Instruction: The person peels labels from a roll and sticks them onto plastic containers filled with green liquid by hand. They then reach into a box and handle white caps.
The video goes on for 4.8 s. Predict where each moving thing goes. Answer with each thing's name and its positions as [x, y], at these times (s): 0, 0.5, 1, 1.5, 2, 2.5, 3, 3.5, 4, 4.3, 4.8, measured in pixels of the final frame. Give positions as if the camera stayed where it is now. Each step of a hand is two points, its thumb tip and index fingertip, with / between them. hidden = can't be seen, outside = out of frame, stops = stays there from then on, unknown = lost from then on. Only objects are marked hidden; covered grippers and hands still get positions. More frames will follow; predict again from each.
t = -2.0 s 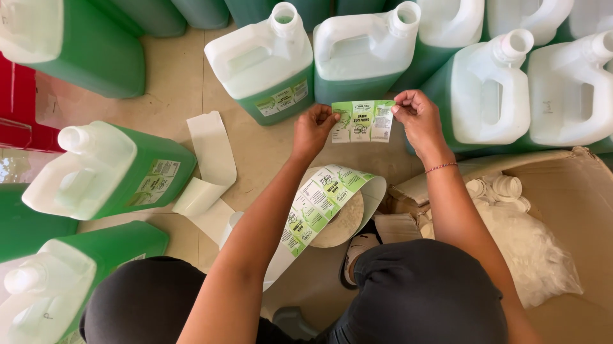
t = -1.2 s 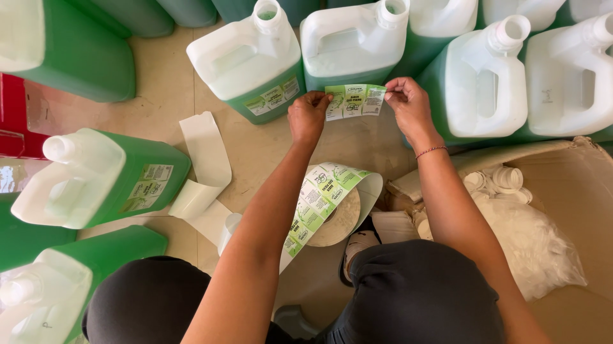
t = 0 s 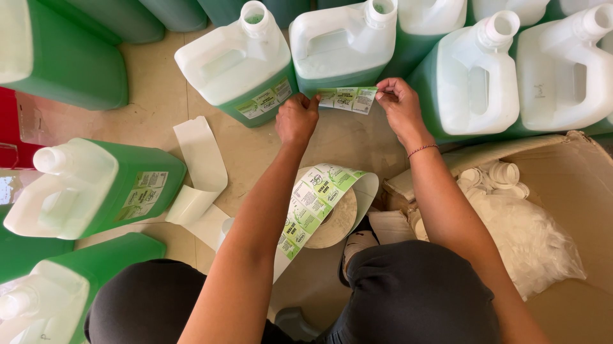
green and white label: [347, 99] [348, 96] [351, 91] [351, 88] [353, 83] [344, 87] [345, 93] [330, 91] [346, 101] stops
left hand: [319, 99]/[310, 110] [321, 111]/[328, 98] [335, 104]/[344, 95] [348, 104]/[356, 93] [353, 101]/[362, 92] [359, 107]/[364, 91] [334, 115]/[343, 105] [302, 107]/[305, 101] [268, 155]/[271, 145] [249, 204]/[250, 192] [263, 207]/[263, 193]
right hand: [378, 94]/[378, 88] [378, 92]/[378, 85] [378, 91]/[378, 82] [378, 89]/[378, 79] [378, 90]/[378, 79] [378, 90]/[380, 76] [363, 101]/[354, 97] [349, 101]/[338, 98] [296, 98]/[288, 98] [306, 91]/[298, 85] [500, 176]/[496, 178]

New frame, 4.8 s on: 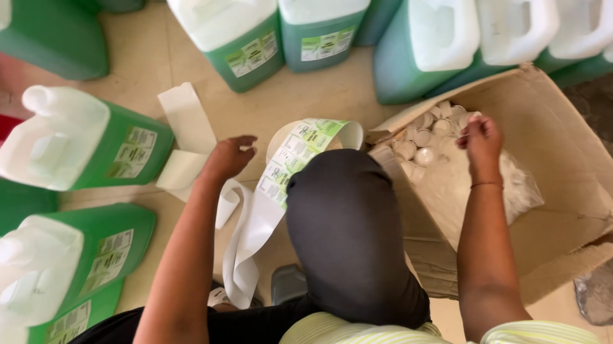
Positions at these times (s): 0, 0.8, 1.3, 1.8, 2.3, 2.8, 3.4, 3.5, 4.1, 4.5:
handful of small translucent caps: hidden hidden [462, 174] [454, 160] [452, 155] [436, 161] hidden hidden hidden hidden
left hand: [254, 148]/[254, 136] [396, 186]/[402, 169] [419, 179]/[425, 159] [445, 156]/[441, 149] [456, 134]/[456, 143] [432, 151]/[437, 151] [420, 162]/[416, 164] [418, 158]/[415, 158] [416, 148]/[415, 146] [416, 147]/[415, 149]
right hand: [472, 117]/[469, 120] [434, 200]/[436, 187] [459, 168]/[453, 164] [473, 154]/[463, 147] [470, 145]/[458, 134] [444, 163]/[442, 156] [428, 131]/[435, 116] [410, 129]/[426, 108] [402, 147]/[408, 128] [421, 193]/[434, 176]

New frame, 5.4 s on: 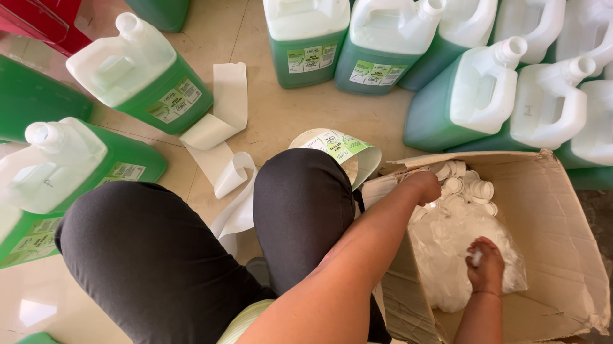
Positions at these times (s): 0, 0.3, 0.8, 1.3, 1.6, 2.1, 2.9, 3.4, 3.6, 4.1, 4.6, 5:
handful of small translucent caps: [475, 257] [470, 257] [463, 256] [430, 165] [383, 31] [236, 150] [241, 164] stops
jerrycan of green liquid: [140, 76] [140, 76] [140, 76] [140, 76] [140, 76] [140, 76] [140, 76] [140, 76] [153, 63] [161, 63] [167, 74] [143, 84]
left hand: [431, 192]/[429, 201] [425, 194]/[424, 200] [479, 190]/[468, 198] [507, 87]/[517, 85] [236, 38]/[250, 32] [227, 152]/[233, 151] [242, 161]/[242, 168] [220, 106]/[221, 112] [155, 31]/[134, 7] [127, 55]/[128, 21] [128, 68]/[132, 31] [107, 81]/[116, 45]
right hand: [475, 238]/[478, 234] [422, 240]/[437, 225] [462, 236]/[464, 230] [487, 170]/[491, 159] [326, 47]/[325, 27] [221, 144]/[224, 138] [241, 159]/[238, 157] [232, 137]/[234, 143] [216, 70]/[219, 71] [192, 73]/[200, 82] [208, 83]/[200, 56] [216, 104]/[214, 83]

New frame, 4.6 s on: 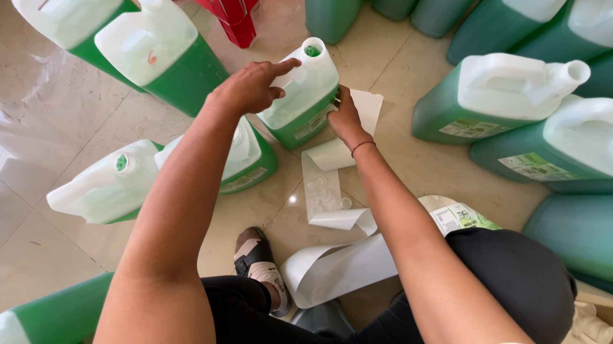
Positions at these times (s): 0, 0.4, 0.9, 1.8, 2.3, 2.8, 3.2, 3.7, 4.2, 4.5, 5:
white backing paper strip: [330, 157] [330, 157] [320, 220] [344, 150] [342, 174] [335, 207] [323, 234] [301, 214] [323, 209] [320, 208] [312, 205]
jerrycan of green liquid: [299, 97] [280, 108] [267, 115] stops
jerrycan of green liquid: [332, 18] [332, 18] [332, 18] outside outside [376, 83] [382, 122] [358, 153] stops
left hand: [280, 95]/[299, 60] [258, 106]/[281, 72] [292, 56]/[289, 33] outside outside [350, 73]/[370, 48] [354, 101]/[385, 72] [341, 190]/[345, 184] [367, 234]/[366, 224] [368, 235]/[367, 226] [374, 221]/[372, 216]
right hand: [332, 115]/[333, 86] [327, 135]/[331, 112] [324, 189]/[324, 160] [336, 218]/[328, 200] [330, 216]/[324, 199] [324, 216]/[314, 204] [323, 222]/[311, 214] [383, 191]/[375, 186] [391, 214]/[384, 212] [388, 224]/[378, 218] [385, 213]/[378, 211]

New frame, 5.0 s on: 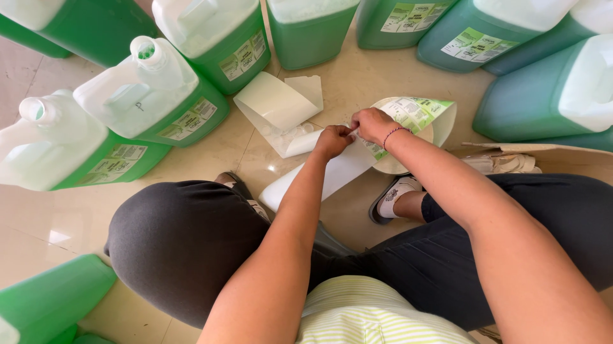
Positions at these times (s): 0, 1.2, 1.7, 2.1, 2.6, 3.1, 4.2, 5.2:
green and white label: [375, 144] hidden hidden [379, 134] [402, 90] outside [333, 76] [338, 73]
white backing paper strip: [285, 119] [289, 121] [290, 122] [287, 125] [290, 122] [269, 100] stops
left hand: [354, 139]/[351, 135] [354, 132]/[356, 127] [356, 132]/[357, 126] [354, 132]/[356, 127] [351, 146]/[356, 139] [352, 116]/[350, 105] [298, 64]/[325, 56] [321, 74]/[315, 74]
right hand: [362, 127]/[356, 127] [357, 125]/[362, 123] [356, 125]/[363, 122] [362, 119]/[366, 117] [416, 63]/[413, 68] outside [350, 68]/[367, 51] [361, 66]/[362, 56]

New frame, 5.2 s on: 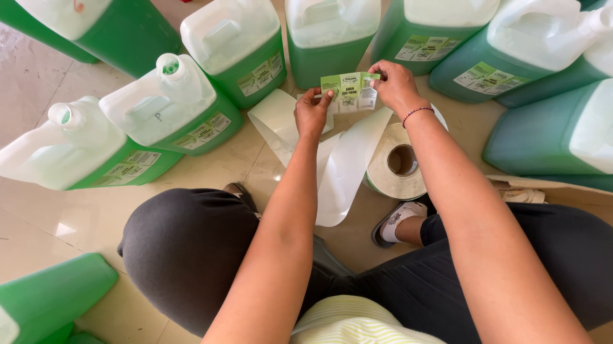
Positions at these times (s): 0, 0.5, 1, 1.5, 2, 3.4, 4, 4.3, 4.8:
green and white label: [350, 92] [343, 69] [340, 68] [342, 65] [345, 62] [349, 56] [336, 62] [337, 66] [352, 68]
left hand: [332, 91]/[325, 91] [324, 65]/[316, 67] [325, 59]/[317, 61] [324, 59]/[316, 63] [327, 51]/[318, 62] [342, 59]/[347, 55] [314, 71]/[324, 68] [292, 79]/[297, 72] [280, 118]/[284, 115]
right hand: [371, 84]/[372, 75] [368, 61]/[371, 56] [365, 57]/[368, 53] [367, 56]/[368, 52] [368, 54]/[370, 50] [371, 48]/[372, 46] [361, 63]/[352, 63] [354, 74]/[344, 73] [332, 83]/[323, 81]

